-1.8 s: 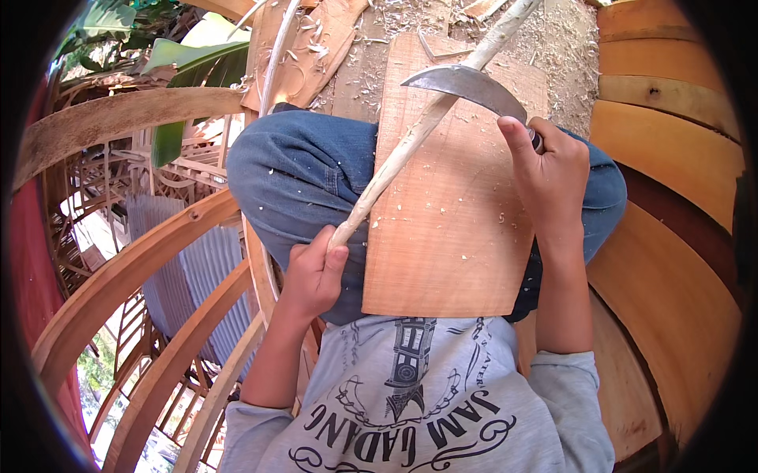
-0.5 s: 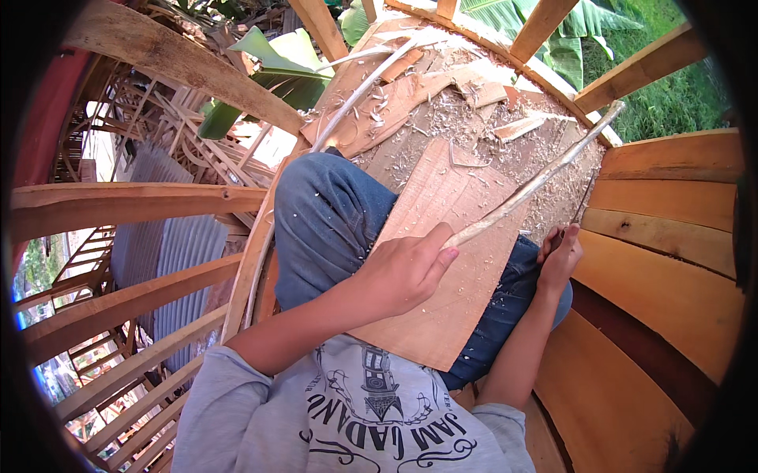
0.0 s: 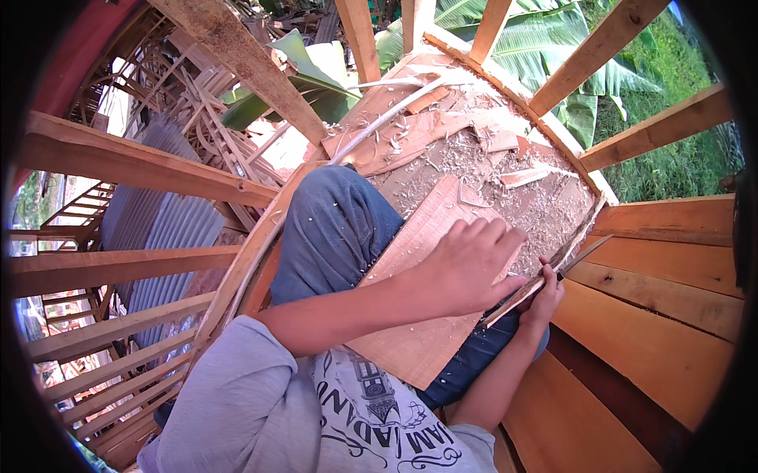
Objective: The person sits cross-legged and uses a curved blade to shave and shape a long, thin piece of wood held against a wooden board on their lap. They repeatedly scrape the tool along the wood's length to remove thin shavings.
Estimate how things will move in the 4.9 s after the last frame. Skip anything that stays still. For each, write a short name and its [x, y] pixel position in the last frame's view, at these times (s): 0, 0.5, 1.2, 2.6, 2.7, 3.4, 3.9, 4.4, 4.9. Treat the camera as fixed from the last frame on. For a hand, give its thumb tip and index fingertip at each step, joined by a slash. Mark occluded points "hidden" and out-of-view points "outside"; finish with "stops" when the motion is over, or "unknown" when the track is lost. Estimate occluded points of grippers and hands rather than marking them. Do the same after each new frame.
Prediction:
curved knife: [577, 260] [567, 227] [580, 230] [535, 198] [531, 198] [523, 216] [566, 220] [437, 220] [469, 181]
thin whittled stick: [557, 263] [559, 226] stops
long wooden slat: [343, 154] [338, 162] [328, 116] [388, 150] [386, 151] [401, 180] [413, 191] [433, 180] [428, 185]
left hand: [518, 275]/[518, 236] [329, 180]/[323, 166] [308, 168]/[290, 161] [329, 243]/[330, 229] [329, 243]/[331, 230] [327, 283]/[321, 267] [350, 282]/[332, 266] [366, 258]/[348, 245] [367, 250]/[352, 239]
right hand: [548, 266]/[542, 258] [553, 241]/[544, 242] [562, 244]/[559, 253] [526, 219]/[528, 240] [522, 219]/[525, 240] [512, 233]/[514, 253] [557, 232]/[548, 250] [439, 238]/[471, 259] [467, 194]/[504, 219]

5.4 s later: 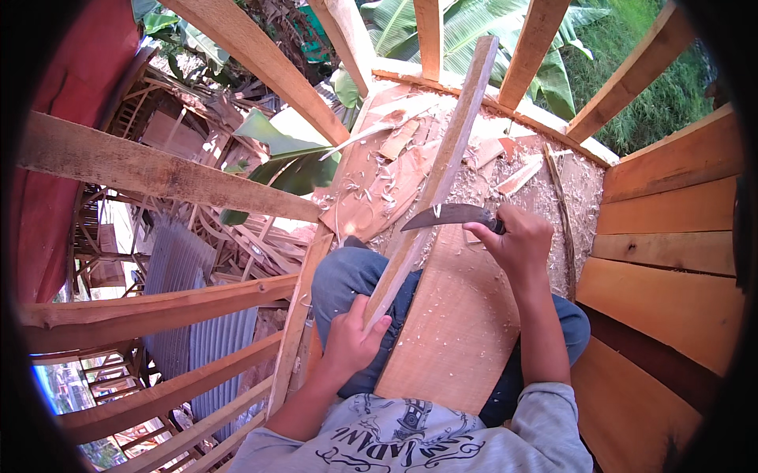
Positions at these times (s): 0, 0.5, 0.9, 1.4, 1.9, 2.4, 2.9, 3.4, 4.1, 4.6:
curved knife: [459, 215] [442, 245] [455, 234] [473, 222] [533, 195] [493, 201] [454, 235] [503, 207] [453, 262] [538, 211]
long wooden slat: [417, 234] [414, 232] [417, 236] [421, 238] [420, 231] [422, 235] [420, 239] [424, 231] [425, 244] [424, 247]
right hand: [463, 226]/[508, 233] [463, 250]/[496, 258] [461, 247]/[503, 253] [476, 234]/[520, 243] [535, 213]/[550, 232] [508, 211]/[535, 231] [470, 243]/[505, 252] [508, 225]/[532, 239] [470, 273]/[496, 273] [528, 234]/[544, 248]

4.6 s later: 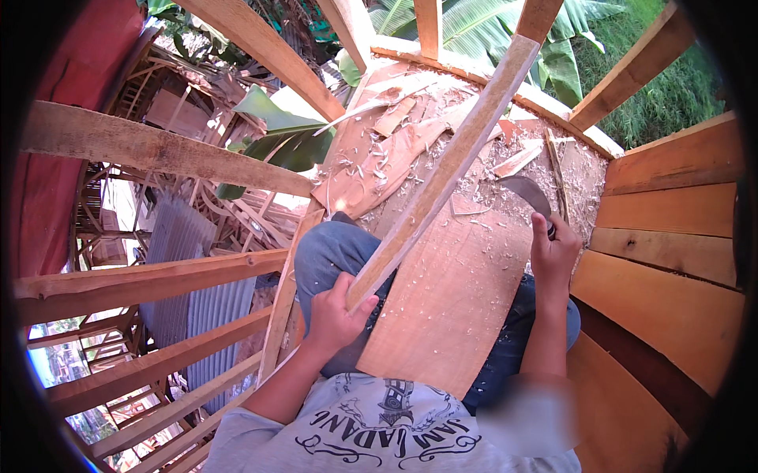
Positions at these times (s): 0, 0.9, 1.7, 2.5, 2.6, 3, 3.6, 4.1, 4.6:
curved knife: [532, 195] [423, 258] [443, 236] [522, 206] [440, 240] [467, 220] [482, 217] [550, 209] [528, 188]
long wooden slat: [412, 225] [407, 248] [405, 247] [410, 246] [408, 249] [412, 243] [411, 252] [413, 250] [408, 244]
right hand: [519, 217]/[537, 235] [443, 265]/[477, 265] [448, 252]/[483, 257] [514, 225]/[530, 241] [462, 247]/[494, 255] [471, 234]/[508, 244] [482, 232]/[518, 239] [538, 224]/[549, 246] [521, 210]/[535, 230]

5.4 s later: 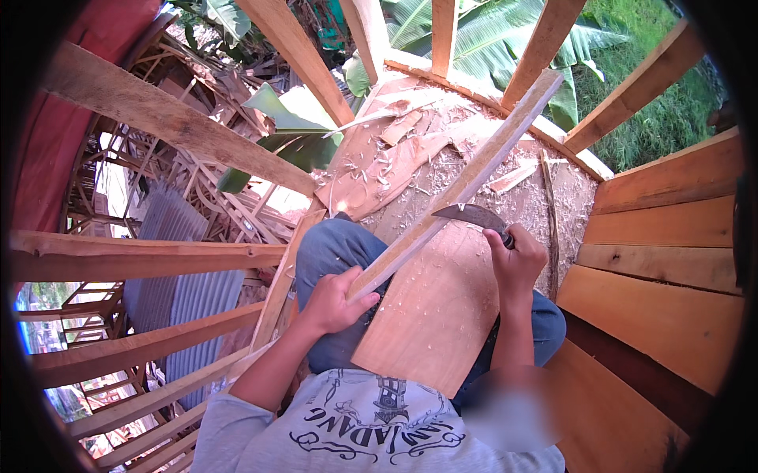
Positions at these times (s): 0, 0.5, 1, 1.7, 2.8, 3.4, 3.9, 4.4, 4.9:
curved knife: [480, 216] [429, 251] [515, 196] [470, 223] [495, 206] [506, 220] [466, 243] [524, 218] [539, 224]
long wooden slat: [409, 245] [409, 243] [410, 244] [414, 249] [414, 247] [402, 239] [427, 261] [432, 257] [435, 253]
left hand: [377, 297]/[365, 285] [378, 298]/[366, 285] [379, 301]/[365, 285] [383, 298]/[365, 286] [381, 300]/[363, 286] [368, 296]/[354, 286] [389, 311]/[379, 303] [392, 319]/[383, 312] [391, 322]/[384, 315]
right hand: [481, 230]/[510, 243] [452, 245]/[479, 253] [497, 223]/[509, 240] [466, 244]/[488, 250] [504, 226]/[498, 249] [501, 236]/[499, 248] [476, 252]/[491, 265] [506, 239]/[513, 258] [524, 241]/[528, 258]

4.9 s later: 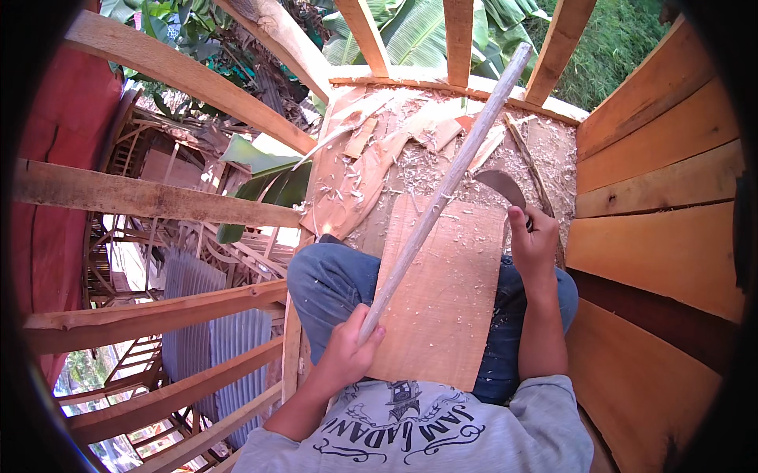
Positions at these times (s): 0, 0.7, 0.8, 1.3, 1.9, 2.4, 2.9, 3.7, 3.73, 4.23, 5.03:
curved knife: [508, 190] [429, 257] [420, 258] [530, 172] [455, 226] [529, 186] [459, 221] [524, 176] [535, 169] [442, 235] [429, 229]
long wooden slat: [410, 251] [411, 242] [412, 241] [426, 263] [410, 253] [413, 261] [413, 263] [422, 269] [423, 269] [408, 265] [390, 261]
left hand: [382, 327]/[375, 322] [382, 326]/[373, 321] [383, 327]/[374, 322] [390, 336]/[380, 330] [379, 336]/[375, 334] [380, 340]/[373, 338] [382, 340]/[378, 339] [381, 351]/[378, 350] [381, 352]/[378, 351] [374, 347]/[370, 346] [357, 349]/[351, 344]
right hand: [494, 213]/[509, 228] [441, 263]/[480, 261] [431, 265]/[473, 262] [528, 190]/[544, 215] [454, 241]/[495, 246] [513, 206]/[533, 225] [464, 230]/[501, 239] [518, 196]/[534, 217] [529, 190]/[542, 213] [445, 250]/[486, 251] [435, 244]/[471, 245]

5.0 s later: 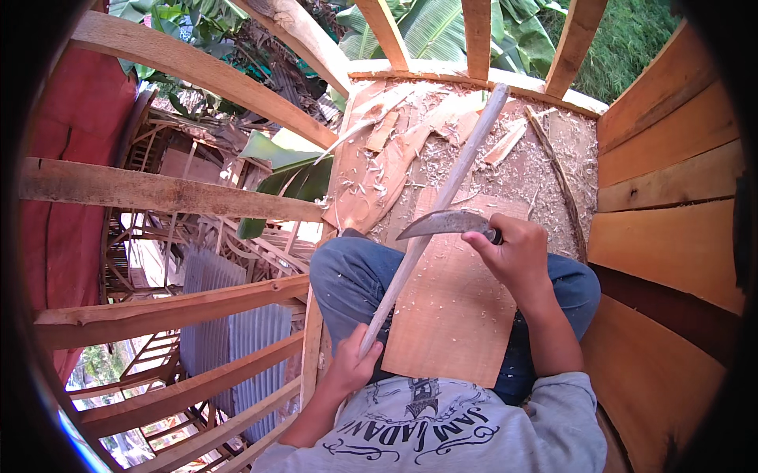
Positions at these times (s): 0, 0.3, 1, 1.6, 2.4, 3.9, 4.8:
curved knife: [454, 222] [505, 171] [537, 139] [465, 168] [472, 168] [535, 93] [493, 70]
right hand: [460, 237]/[495, 239] [512, 184]/[537, 199] [530, 166]/[556, 186] [464, 185]/[518, 193] [469, 184]/[512, 198] [533, 118]/[561, 150] [492, 96]/[535, 131]

